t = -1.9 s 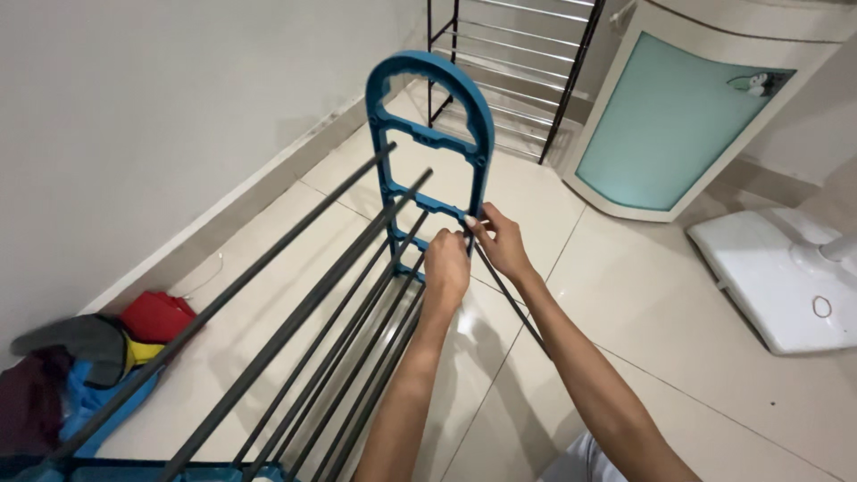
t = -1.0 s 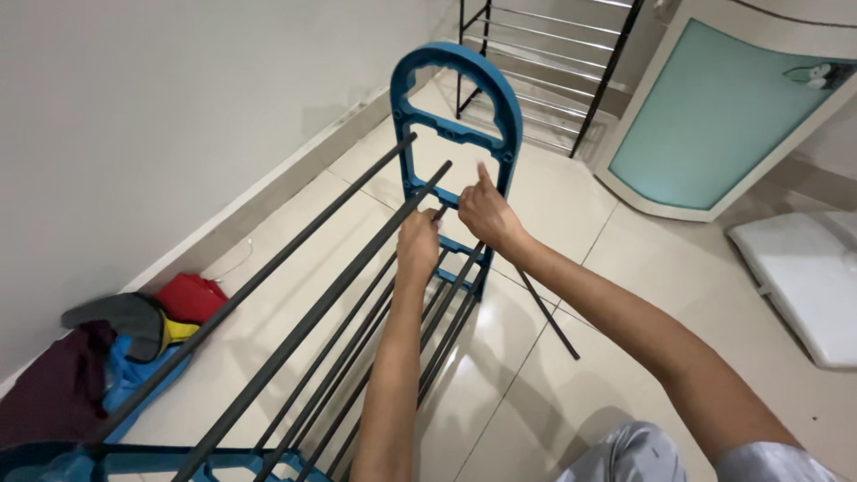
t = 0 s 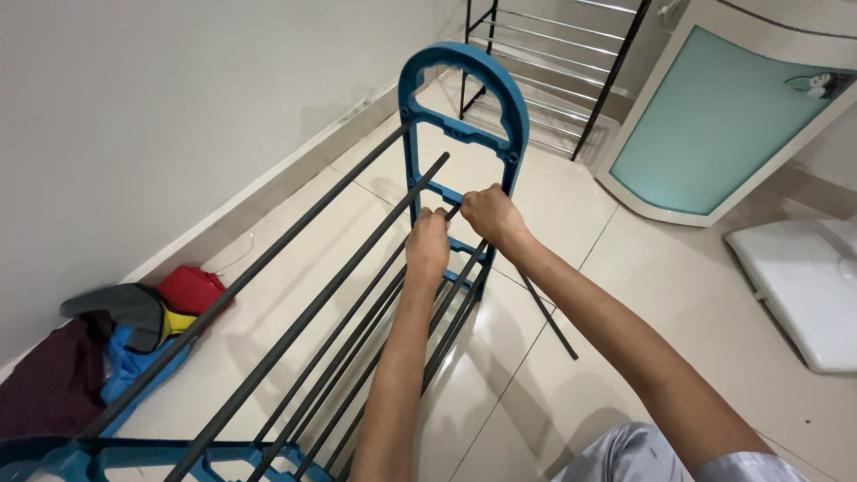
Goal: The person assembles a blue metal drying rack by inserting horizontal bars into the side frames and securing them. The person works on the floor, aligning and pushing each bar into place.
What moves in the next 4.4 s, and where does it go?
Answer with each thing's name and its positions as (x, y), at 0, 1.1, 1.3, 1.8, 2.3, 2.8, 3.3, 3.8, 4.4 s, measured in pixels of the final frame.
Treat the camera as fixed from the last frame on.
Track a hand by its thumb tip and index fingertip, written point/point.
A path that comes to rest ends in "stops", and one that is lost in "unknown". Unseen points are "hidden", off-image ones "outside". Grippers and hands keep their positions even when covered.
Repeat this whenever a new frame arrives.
left hand: (443, 222)/(445, 219) (446, 205)/(447, 209) (441, 211)/(443, 212) (443, 214)/(444, 217) (439, 210)/(433, 220) (445, 214)/(442, 216) (445, 219)/(442, 228) (447, 217)/(445, 225) (442, 228)/(440, 216)
right hand: (480, 209)/(485, 211) (482, 209)/(486, 212) (481, 210)/(485, 213) (479, 209)/(482, 213) (480, 209)/(484, 211) (478, 209)/(482, 209) (472, 203)/(475, 199) stops

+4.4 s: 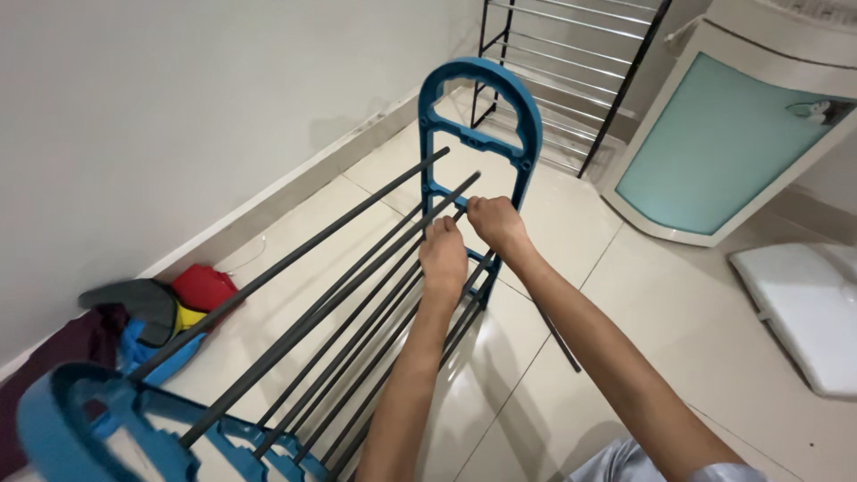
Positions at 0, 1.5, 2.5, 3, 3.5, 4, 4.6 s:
blue rack with dark bars: (372, 295) (355, 273) (343, 243) (343, 236) (349, 240) stops
left hand: (453, 237)/(451, 226) (390, 275)/(377, 268) (403, 261)/(360, 238) (388, 270)/(359, 243) (383, 288)/(387, 287) (358, 290)/(366, 274) (302, 276)/(297, 248)
right hand: (479, 213)/(481, 210) (438, 262)/(445, 265) (423, 215)/(431, 207) (400, 270)/(399, 257) (424, 266)/(422, 241) (439, 260)/(437, 229) (332, 287)/(332, 248)

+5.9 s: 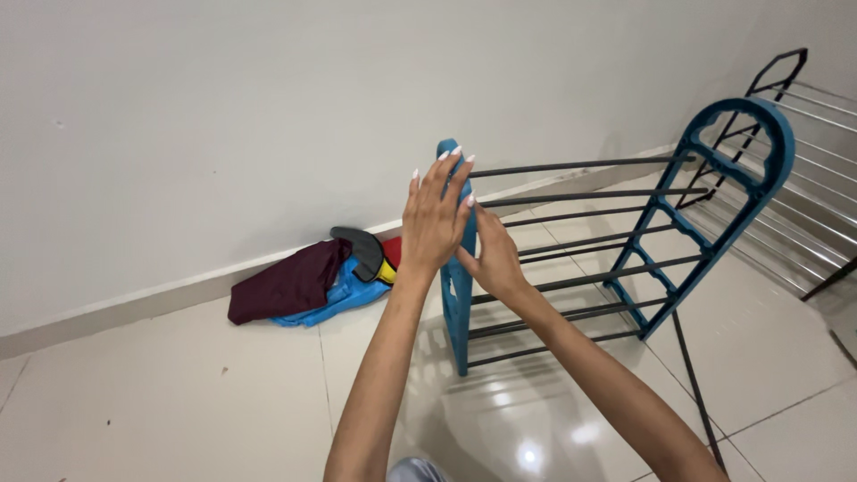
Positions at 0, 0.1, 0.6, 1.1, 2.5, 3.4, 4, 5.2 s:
blue rack with dark bars: (569, 234) (569, 234) (574, 233) (592, 236) (636, 242) (634, 261) (623, 276) (622, 278)
left hand: (471, 198)/(469, 159) (472, 195)/(468, 158) (498, 189)/(502, 158) (534, 181)/(541, 155) (614, 224)/(618, 228) (662, 263)/(672, 254) (629, 254)/(630, 239) (590, 254)/(606, 229)
right hand: (453, 247)/(470, 196) (456, 250)/(471, 195) (517, 268)/(507, 223) (584, 247)/(582, 210) (729, 207)/(728, 199) (788, 242)/(801, 254) (771, 281)/outside (661, 267)/(671, 248)

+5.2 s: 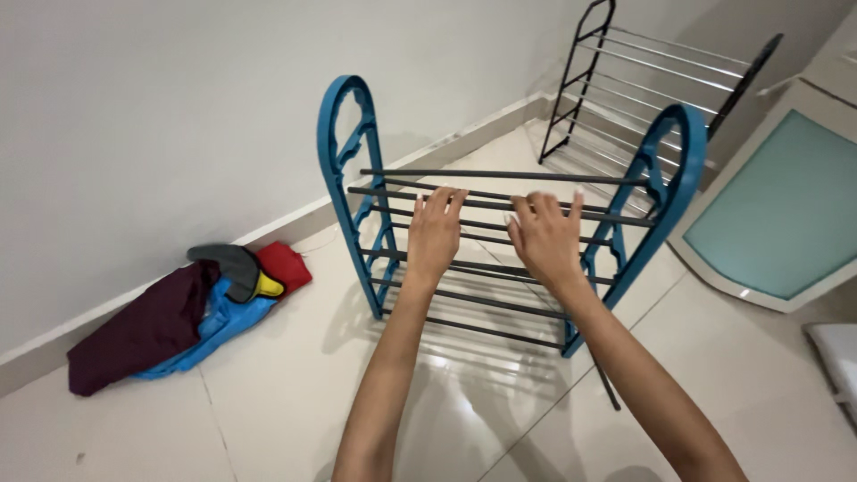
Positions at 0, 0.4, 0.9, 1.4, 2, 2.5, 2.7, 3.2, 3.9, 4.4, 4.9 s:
blue rack with dark bars: (485, 234) (487, 227) (490, 230) (497, 243) (506, 266) (492, 274) stops
left hand: (454, 218)/(462, 191) (406, 228)/(402, 197) (382, 228)/(367, 204) (392, 237)/(370, 213) (393, 263)/(389, 239) (354, 281)/(350, 266) (351, 272)/(333, 252) (351, 267)/(340, 249) stops
right hand: (514, 217)/(518, 197) (483, 207)/(488, 193) (475, 205)/(482, 188) (459, 213)/(465, 197) (421, 239)/(414, 220) (385, 294)/(388, 278) (381, 296)/(384, 285) (383, 287)/(381, 281) (384, 285)/(383, 281) stops

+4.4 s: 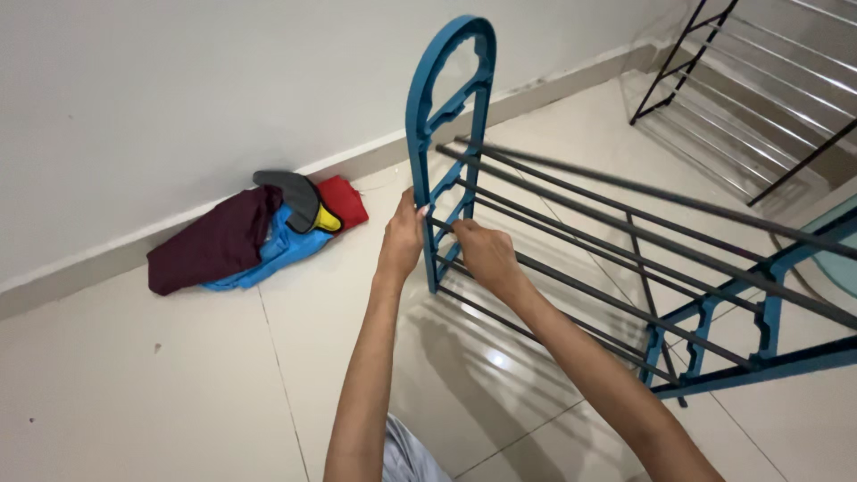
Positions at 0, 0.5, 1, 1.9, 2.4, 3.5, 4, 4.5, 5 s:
left hand: (421, 206)/(416, 186) (424, 205)/(417, 185) (422, 206)/(417, 186) (435, 209)/(425, 195) (435, 208)/(416, 186) (433, 151)/(407, 101) (426, 145)/(415, 112) (426, 146)/(419, 120) (415, 142)/(410, 119)
right hand: (464, 233)/(455, 228) (462, 232)/(457, 226) (460, 232)/(459, 228) (454, 230)/(457, 227) (454, 229)/(458, 228) (479, 175)/(479, 151) (457, 169)/(467, 168) (447, 160)/(450, 155) (458, 158)/(444, 150)

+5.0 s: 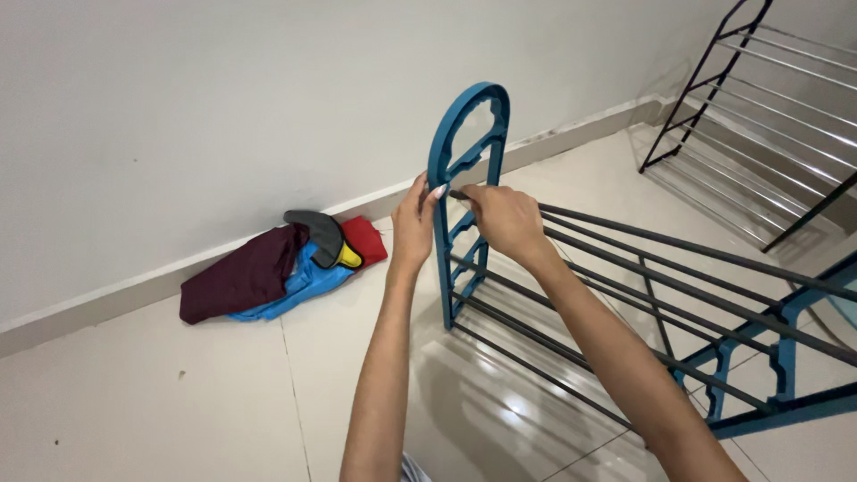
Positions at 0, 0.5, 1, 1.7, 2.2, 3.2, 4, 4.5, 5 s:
left hand: (438, 188)/(433, 168) (439, 192)/(435, 172) (437, 191)/(438, 173) (444, 219)/(441, 202) (450, 242)/(446, 225) (448, 247)/(442, 223) (445, 249)/(441, 224) (445, 250)/(443, 229) (451, 246)/(446, 233)
right hand: (475, 202)/(463, 195) (465, 200)/(461, 194) (465, 201)/(464, 198) (466, 244)/(459, 234) (458, 272)/(460, 257) (462, 272)/(456, 257) (468, 273)/(456, 260) (470, 270)/(457, 262) (463, 273)/(460, 267)

